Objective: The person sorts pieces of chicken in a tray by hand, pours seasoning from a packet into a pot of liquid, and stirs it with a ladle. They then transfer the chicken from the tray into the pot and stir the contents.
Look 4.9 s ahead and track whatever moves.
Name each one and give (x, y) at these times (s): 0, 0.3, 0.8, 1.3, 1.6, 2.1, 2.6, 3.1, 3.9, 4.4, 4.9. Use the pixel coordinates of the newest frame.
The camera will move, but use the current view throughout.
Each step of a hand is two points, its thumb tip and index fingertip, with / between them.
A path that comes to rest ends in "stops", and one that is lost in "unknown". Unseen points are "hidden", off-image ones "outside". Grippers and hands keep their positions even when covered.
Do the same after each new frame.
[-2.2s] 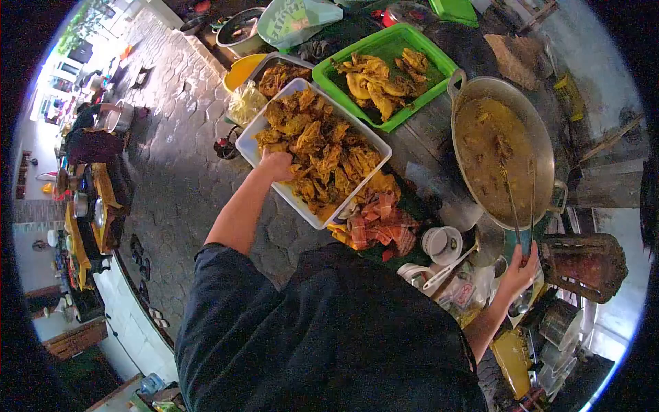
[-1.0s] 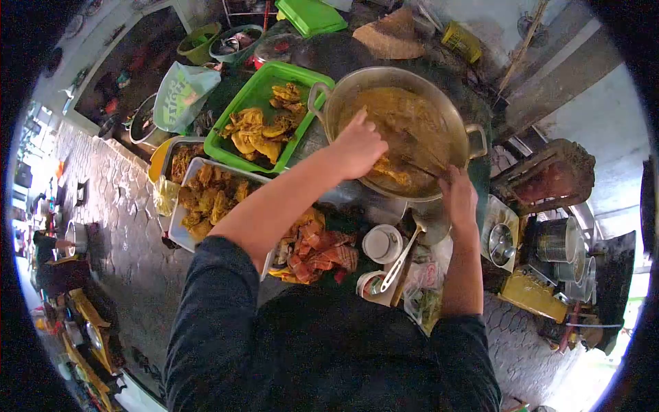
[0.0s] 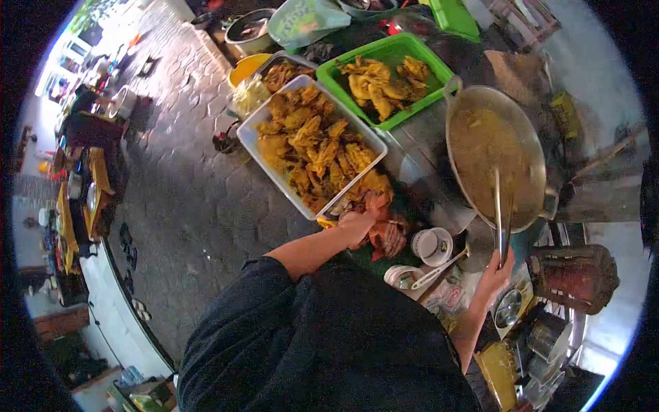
metal tongs: (502, 218) (493, 221) (487, 212) (383, 215) (373, 218) (373, 215) (369, 204) (363, 213) stops
red checked cloth: (383, 225) (378, 222) (368, 218) stops
slender yellow chicken piece: hidden hidden hidden (310, 131) (310, 131) (310, 131) (310, 131) (310, 131) (303, 132) (350, 137) (339, 126)
left hand: (363, 233)/(367, 224) (362, 245)/(372, 230) (305, 176)/(311, 175) (285, 163)/(285, 164) (284, 163)/(284, 163) (286, 164)/(287, 164) (281, 166)/(283, 166) (267, 159)/(271, 147) (251, 145)/(239, 124) stops
right hand: (498, 250)/(510, 246) (493, 257)/(504, 255) (470, 257)/(483, 254) (378, 246)/(389, 245) (365, 241)/(383, 238) (365, 236)/(384, 234) (362, 213)/(378, 206) (311, 168)/(320, 150) (297, 142)/(305, 117) (338, 142)/(358, 117) (291, 149)/(298, 131)

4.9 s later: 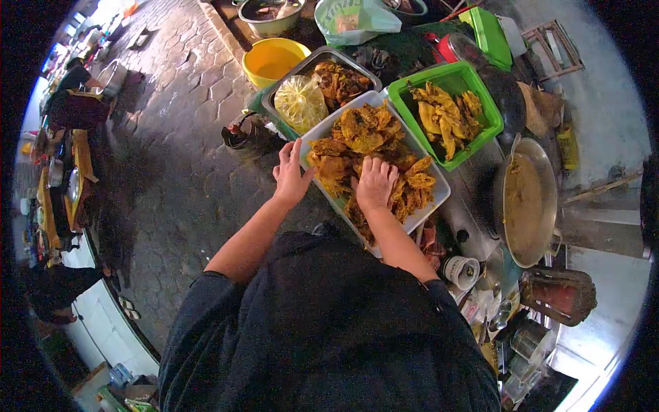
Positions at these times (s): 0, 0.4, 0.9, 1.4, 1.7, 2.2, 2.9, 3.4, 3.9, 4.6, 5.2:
large ragged chicken piece: hidden (368, 165) (373, 170) (385, 176) (412, 180) (457, 209) (518, 207) hidden hidden hidden hidden
spice-coated chicken piece: hidden hidden hidden hidden hidden hidden (387, 187) (377, 186) (390, 191) (435, 189) (437, 194)
right hand: (357, 178)/(370, 160) (365, 175)/(372, 162) (370, 179)/(377, 167) (382, 181)/(389, 169) (415, 189)/(428, 182) (469, 218)/(474, 211) (518, 219)/(528, 211) (376, 198)/(392, 172) (385, 201)/(403, 187) (409, 198)/(425, 182) (351, 195)/(350, 195)

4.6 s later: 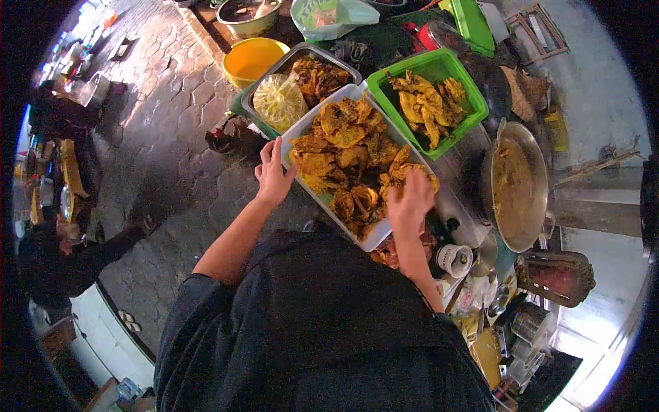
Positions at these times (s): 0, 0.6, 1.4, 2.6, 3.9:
right hand: (393, 190)/(409, 172) (336, 190)/(336, 190) (356, 170)/(360, 155) (358, 167)/(362, 167) (351, 167)/(348, 167)

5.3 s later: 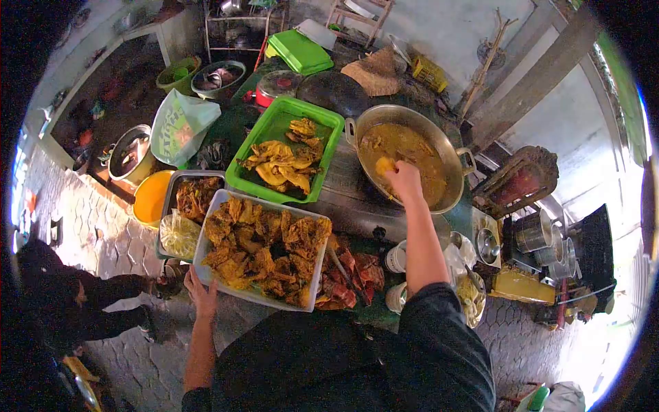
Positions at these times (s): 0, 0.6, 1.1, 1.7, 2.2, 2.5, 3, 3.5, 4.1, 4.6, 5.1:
clear seasoning packet with red print: hidden hidden (448, 279) (448, 279) (450, 282) (450, 274) (480, 258) (445, 249) (449, 205) (460, 177) (451, 176)
left hand: (213, 282)/(189, 264) (213, 281)/(189, 263) (210, 280)/(189, 263) (199, 280)/(184, 258) (206, 276)/(188, 260) (249, 272)/(230, 256) (415, 271)/(418, 247) (446, 258)/(437, 245) (449, 216)/(447, 213) (452, 196)/(443, 194) (430, 245)/(428, 241)
right hand: (390, 173)/(396, 169) (400, 191)/(397, 191) (354, 212)/(354, 199) (352, 297)/(356, 279) (458, 288)/(469, 283) (451, 275)/(460, 277) (488, 258)/(488, 263) (469, 239)/(468, 233) (463, 216)/(459, 198) (466, 189)/(469, 178) (460, 184)/(466, 169)

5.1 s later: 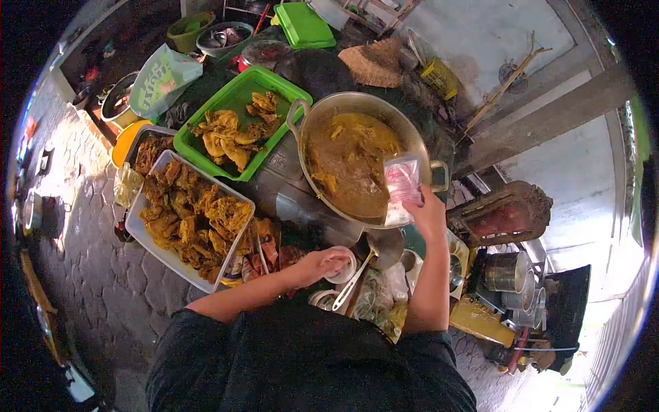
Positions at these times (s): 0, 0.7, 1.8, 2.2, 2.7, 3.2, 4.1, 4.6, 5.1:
metal ladle with white handle: (355, 276) (355, 276) (355, 276) (355, 276) (355, 276) (365, 270) (420, 225) (362, 199) (373, 206)
clear seasoning packet with red print: (403, 190) (402, 188) (453, 254) (404, 295) (386, 314) (381, 305) stops
left hand: (343, 263)/(349, 257) (306, 266)/(312, 257) (321, 281)/(325, 273) (327, 290)/(331, 283) (298, 283)/(301, 276) (286, 279)/(290, 271) (218, 242)/(216, 231) (159, 257)/(147, 248) (164, 251)/(145, 256)
right hand: (408, 202)/(423, 185) (404, 206)/(418, 187) (449, 269)/(456, 259) (399, 310)/(406, 306) (388, 316)/(405, 315) (342, 288)/(360, 271) (416, 272)/(418, 257) (379, 225)/(370, 210) (385, 232)/(380, 218)

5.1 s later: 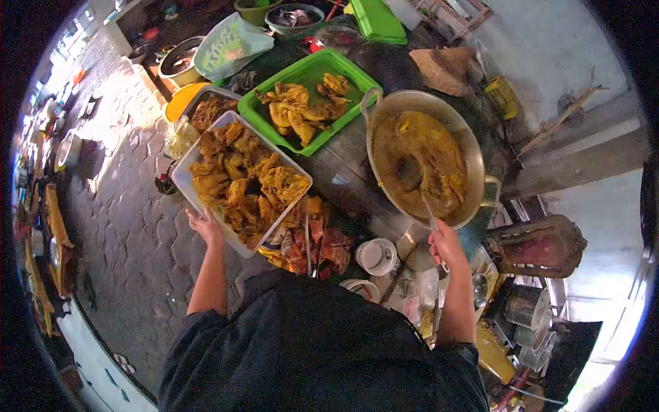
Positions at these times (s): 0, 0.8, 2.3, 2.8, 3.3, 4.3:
metal ladle with white handle: (427, 206) (461, 180) (421, 170) (426, 171) (436, 174) (433, 185)
left hand: (207, 207)/(186, 208) (208, 208)/(190, 205) (391, 132)/(389, 125) (395, 135)/(393, 125) (398, 111)/(394, 99) (207, 211)/(200, 210)
right hand: (435, 233)/(432, 218) (453, 190)/(454, 184) (419, 188)/(414, 182) (417, 191)/(414, 189) (428, 202)/(432, 187) (427, 231)/(436, 211)

